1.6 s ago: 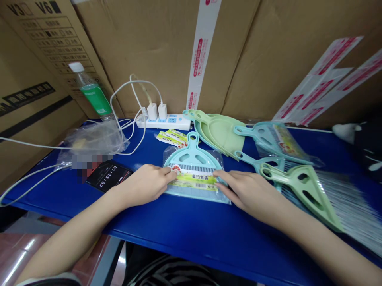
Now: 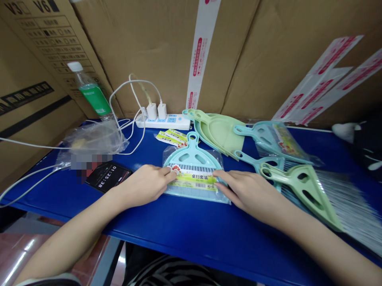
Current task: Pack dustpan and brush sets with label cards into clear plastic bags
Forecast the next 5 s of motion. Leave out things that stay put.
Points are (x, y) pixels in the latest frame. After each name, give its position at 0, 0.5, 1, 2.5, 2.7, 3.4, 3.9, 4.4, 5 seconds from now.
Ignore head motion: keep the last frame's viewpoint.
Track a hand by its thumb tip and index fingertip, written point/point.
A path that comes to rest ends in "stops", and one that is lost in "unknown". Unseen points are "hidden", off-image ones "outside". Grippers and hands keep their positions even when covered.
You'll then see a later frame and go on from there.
left hand: (164, 182)/(170, 183) (164, 181)/(169, 183) (163, 181)/(169, 183) (164, 182)/(169, 183) (164, 182)/(170, 183) (165, 182)/(169, 184) (171, 186)/(169, 185) (170, 187)/(186, 184) (155, 178)/(165, 186)
right hand: (217, 180)/(213, 180) (217, 180)/(213, 180) (217, 179)/(215, 181) (216, 184)/(210, 185) (217, 184)/(210, 186) (216, 185)/(210, 186) (214, 195)/(201, 193) (203, 200)/(194, 188) (223, 187)/(220, 196)

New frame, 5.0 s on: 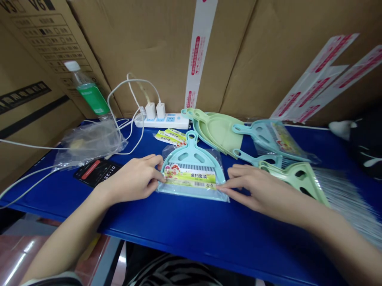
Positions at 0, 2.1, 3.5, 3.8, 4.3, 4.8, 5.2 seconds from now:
bagged blue dustpan and brush set: (192, 171) (279, 135) stops
green dustpan: (220, 132) (220, 132) (225, 133) (225, 133) (190, 145) (193, 178) (200, 192)
green hand brush: (313, 188) (313, 188) (275, 173) (276, 174) (272, 172) (247, 174) (212, 180)
left hand: (155, 177)/(164, 185) (171, 190)/(186, 184) (208, 150)/(214, 142) (210, 141)/(208, 145) (179, 162)/(178, 167) (191, 204)/(188, 206) (200, 220)/(208, 217)
right hand: (222, 186)/(219, 194) (288, 148)/(296, 158) (239, 176)/(244, 175) (238, 176)/(243, 175) (238, 174)/(244, 173) (218, 175)/(225, 174) (194, 181)/(200, 178)

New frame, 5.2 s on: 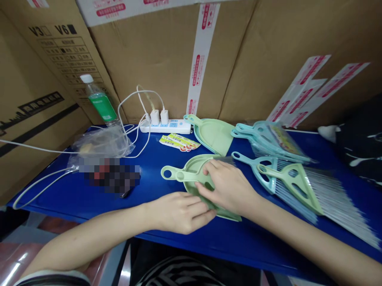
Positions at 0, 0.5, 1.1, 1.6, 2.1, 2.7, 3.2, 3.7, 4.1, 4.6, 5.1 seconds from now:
green dustpan: (206, 187) (208, 188) (210, 188) (212, 191) (212, 194) (207, 190) (204, 188) (199, 186) stops
green hand brush: (215, 179) (206, 183) (207, 183) (210, 187) (210, 190) (205, 186) (201, 184) (197, 183) stops
left hand: (206, 214)/(212, 212) (197, 200)/(203, 197) (186, 174)/(183, 180) (190, 180)/(186, 186) (189, 181)/(187, 186) (180, 173)/(182, 180) (172, 169)/(174, 177) (164, 169)/(169, 173) (162, 170)/(167, 174) stops
right hand: (198, 180)/(204, 178) (196, 177)/(194, 171) (205, 197)/(193, 169) (204, 204)/(193, 176) (204, 207)/(191, 177) (208, 198)/(200, 166) (212, 189)/(203, 170) (217, 177)/(209, 179) (211, 184)/(205, 173) (210, 180)/(206, 179) (215, 177)/(206, 180)

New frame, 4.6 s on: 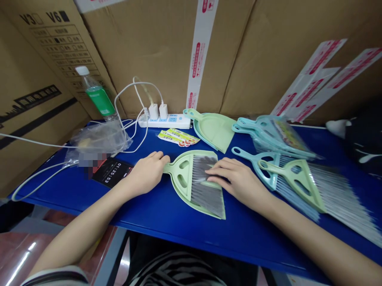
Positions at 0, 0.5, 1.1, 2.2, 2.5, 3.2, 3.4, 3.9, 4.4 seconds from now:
yellow-green label card: (183, 137) (183, 137) (183, 137) (183, 137) (180, 138) (196, 155) (201, 162) (206, 173) (205, 170)
left hand: (158, 165)/(164, 169) (156, 166)/(163, 169) (152, 166)/(159, 168) (172, 192)/(172, 160) (171, 188)/(170, 160) (165, 176)/(170, 159) stops
right hand: (207, 175)/(204, 175) (213, 172)/(204, 175) (215, 171)/(202, 174) (207, 153)/(197, 157) (193, 141)/(193, 147) (214, 168)/(215, 173) (213, 178)/(216, 184) (208, 202)/(196, 167) (209, 183)/(198, 174)

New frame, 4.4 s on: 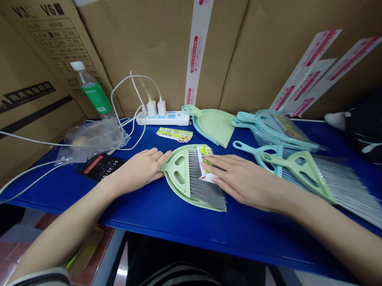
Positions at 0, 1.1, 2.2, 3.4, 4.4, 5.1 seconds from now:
green dustpan: (193, 176) (193, 175) (194, 177) (205, 181) (207, 182) (218, 195)
green hand brush: (190, 173) (191, 173) (192, 175) (202, 178) (204, 179) (215, 190)
yellow-green label card: (207, 164) (205, 170) (208, 178) (217, 181) (221, 182) (234, 195)
left hand: (163, 171)/(169, 155) (164, 172)/(169, 155) (166, 171)/(171, 155) (177, 178)/(177, 161) (178, 177)/(180, 163) (182, 185)/(186, 170)
right hand: (211, 176)/(199, 168) (204, 191)/(195, 176) (203, 195)/(196, 163) (218, 172)/(209, 155) (229, 157)/(218, 151) (229, 154)/(220, 159)

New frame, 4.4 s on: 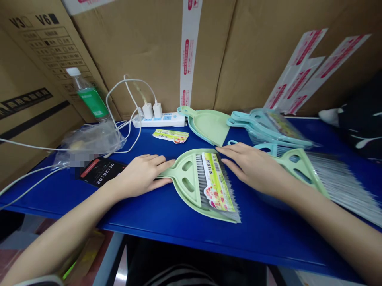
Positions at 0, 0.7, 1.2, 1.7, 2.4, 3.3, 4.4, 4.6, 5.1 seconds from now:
green dustpan: (202, 183) (212, 195) (216, 190) (216, 191) (214, 191) (219, 189) (217, 189) (216, 190) (218, 194)
green hand brush: (199, 180) (210, 190) (213, 184) (213, 185) (213, 184) (217, 183) (215, 182) (215, 183) (216, 186)
yellow-green label card: (216, 182) (229, 194) (235, 190) (234, 191) (232, 191) (239, 190) (238, 190) (237, 191) (241, 195)
clear plastic bag: hidden hidden (80, 145) (78, 146) (79, 145) (140, 156) (146, 175) (150, 175) (161, 174)
left hand: (173, 178)/(175, 164) (177, 186)/(181, 171) (117, 143)/(118, 144) (109, 146)/(113, 148) (108, 145)/(113, 148) (157, 181)/(170, 188) (152, 181)/(155, 192) (155, 180)/(156, 189) (162, 182)/(166, 193)
right hand: (223, 157)/(213, 151) (222, 154)/(215, 159) (228, 148)/(220, 158) (231, 159)/(219, 163) (231, 160)/(218, 163) (233, 156)/(232, 161) (235, 157)/(230, 162) (235, 157)/(229, 162) (237, 155)/(234, 163)

